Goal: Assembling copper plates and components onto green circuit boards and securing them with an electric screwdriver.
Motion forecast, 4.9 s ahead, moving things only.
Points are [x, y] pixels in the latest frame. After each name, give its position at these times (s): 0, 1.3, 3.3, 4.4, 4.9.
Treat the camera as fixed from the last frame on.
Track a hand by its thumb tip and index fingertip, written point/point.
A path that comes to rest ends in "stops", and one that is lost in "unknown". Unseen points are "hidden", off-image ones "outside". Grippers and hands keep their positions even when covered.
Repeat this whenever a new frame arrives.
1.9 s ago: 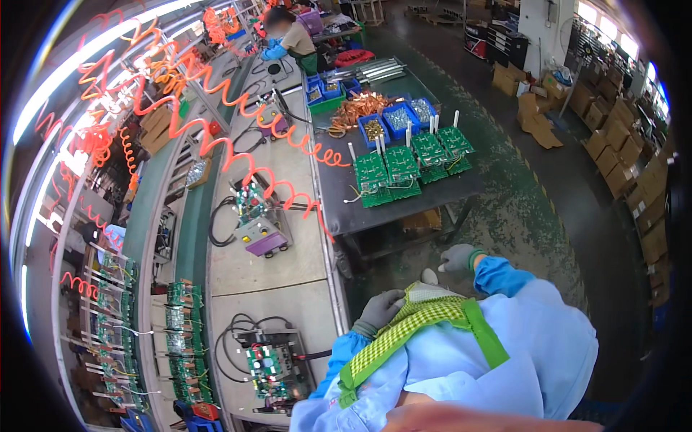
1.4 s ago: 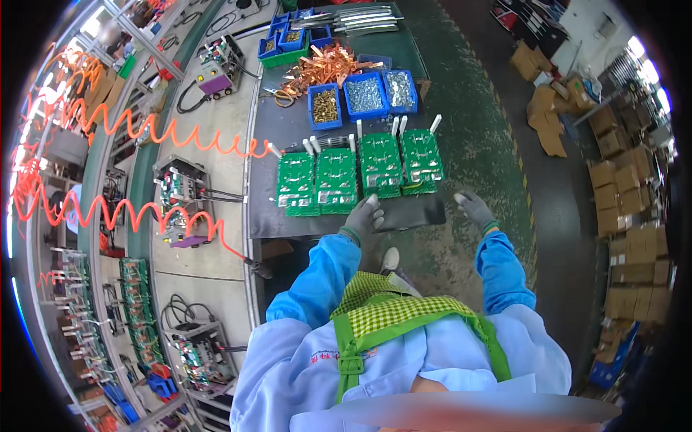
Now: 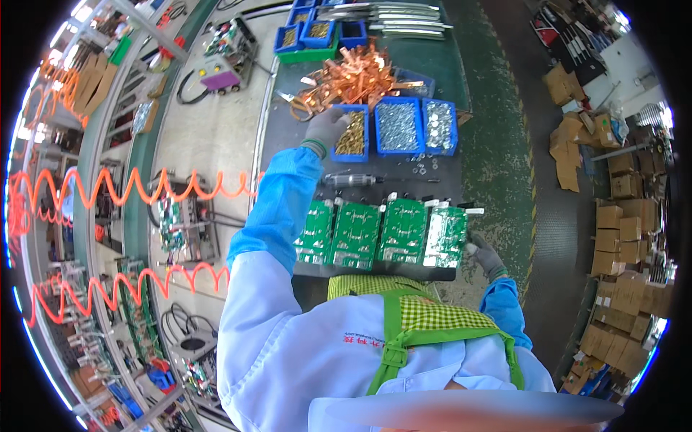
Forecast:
left hand: [349, 120]/[343, 113] [376, 94]/[362, 94] [435, 259]/[443, 260] [352, 144]/[351, 111] [349, 138]/[352, 122]
right hand: [468, 245]/[468, 234] [487, 264]/[493, 259] [442, 247]/[446, 239] [450, 271]/[460, 250] [444, 256]/[449, 243]

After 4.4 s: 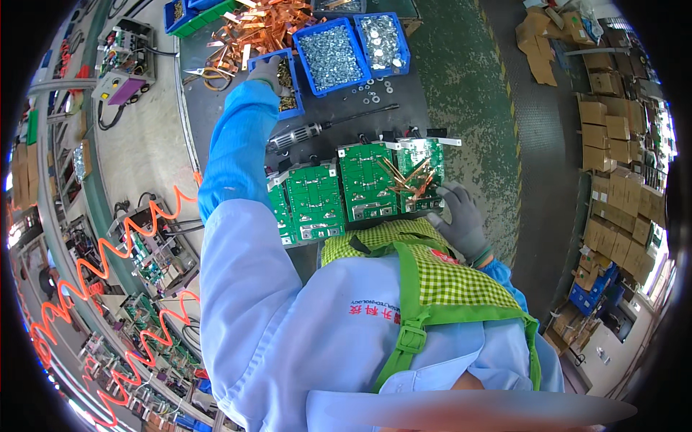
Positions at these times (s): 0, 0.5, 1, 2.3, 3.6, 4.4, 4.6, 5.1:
flat copper strip: hidden hidden hidden [447, 196] [316, 275] [309, 255] [300, 248] [283, 247]
left hand: [287, 92]/[275, 56] [281, 87]/[280, 66] [281, 80]/[281, 67] [236, 61]/[241, 58] [264, 250]/[265, 243] [277, 227]/[281, 221] [274, 224]/[279, 220] [274, 222]/[282, 221]
right hand: [435, 216]/[443, 190] [424, 201]/[428, 186] [412, 201]/[415, 189] [454, 196]/[439, 192] [325, 279]/[317, 274] [306, 258]/[303, 247] [298, 254]/[297, 245] [284, 252]/[287, 252]

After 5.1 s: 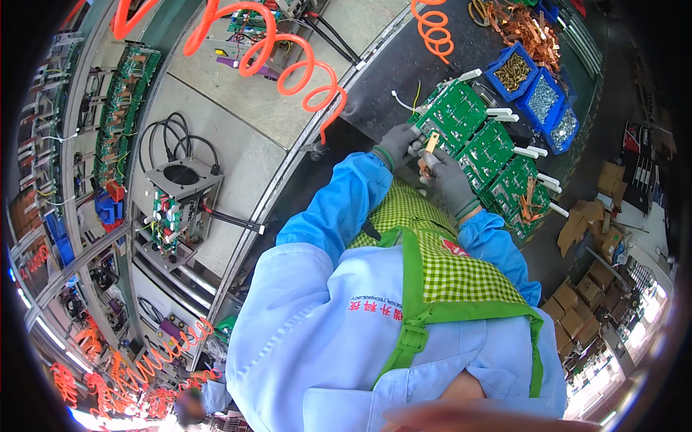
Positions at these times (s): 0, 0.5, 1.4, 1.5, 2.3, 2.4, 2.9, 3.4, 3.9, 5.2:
flat copper strip: [429, 151] [421, 141] [391, 150] [385, 151] [380, 156] [374, 155] [379, 158] [385, 155] [394, 157] [414, 142]
left hand: [418, 127]/[423, 134] [415, 135]/[424, 144] [395, 137]/[397, 143] [392, 134]/[395, 138] [379, 138]/[383, 138] [375, 137]/[378, 137] [380, 137]/[382, 138] [391, 139]/[392, 139] [400, 138]/[405, 140] [420, 131]/[424, 130]
right hand: [429, 155]/[420, 158] [419, 146]/[409, 153] [566, 144]/[569, 137] [558, 144]/[561, 136] [549, 151]/[552, 146] [548, 150]/[552, 147] [563, 133]/[568, 133] [535, 114]/[532, 103] [532, 105]/[533, 101] [429, 121]/[429, 114]

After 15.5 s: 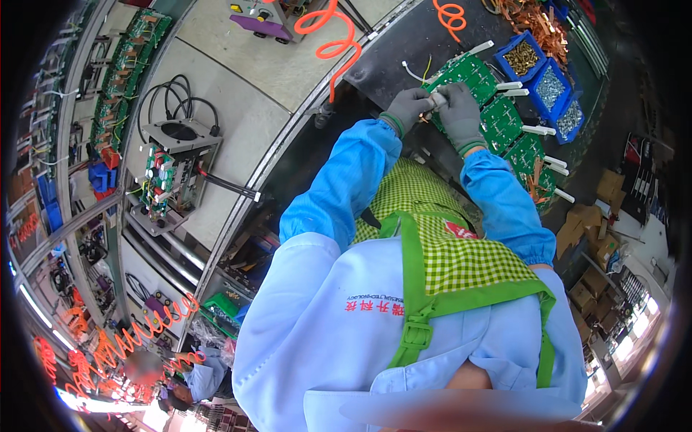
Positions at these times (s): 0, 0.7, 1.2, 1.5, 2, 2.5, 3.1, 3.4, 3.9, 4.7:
flat copper strip: [425, 114] [409, 96] stops
flat copper strip: hidden hidden hidden [525, 188] [553, 166] [453, 157] [453, 145] [443, 131] [449, 131] [438, 123]
handful of brass bolts: hidden hidden [388, 142] [418, 138] [416, 127] hidden hidden hidden hidden hidden
left hand: [432, 106]/[433, 106] [392, 83]/[402, 94] [393, 126]/[400, 129] [418, 122]/[427, 132] [415, 120]/[429, 112] [421, 110]/[425, 115] [431, 111]/[435, 111] [433, 116]/[438, 115] [436, 115]/[439, 115] [445, 116]/[444, 120]
right hand: [436, 97]/[440, 94] [481, 177]/[486, 167] [531, 196]/[534, 193] [526, 196]/[530, 192] [551, 178]/[549, 172] [458, 156]/[451, 151] [454, 148]/[441, 152] [446, 133]/[434, 142] [452, 133]/[440, 140] [436, 124]/[424, 134]

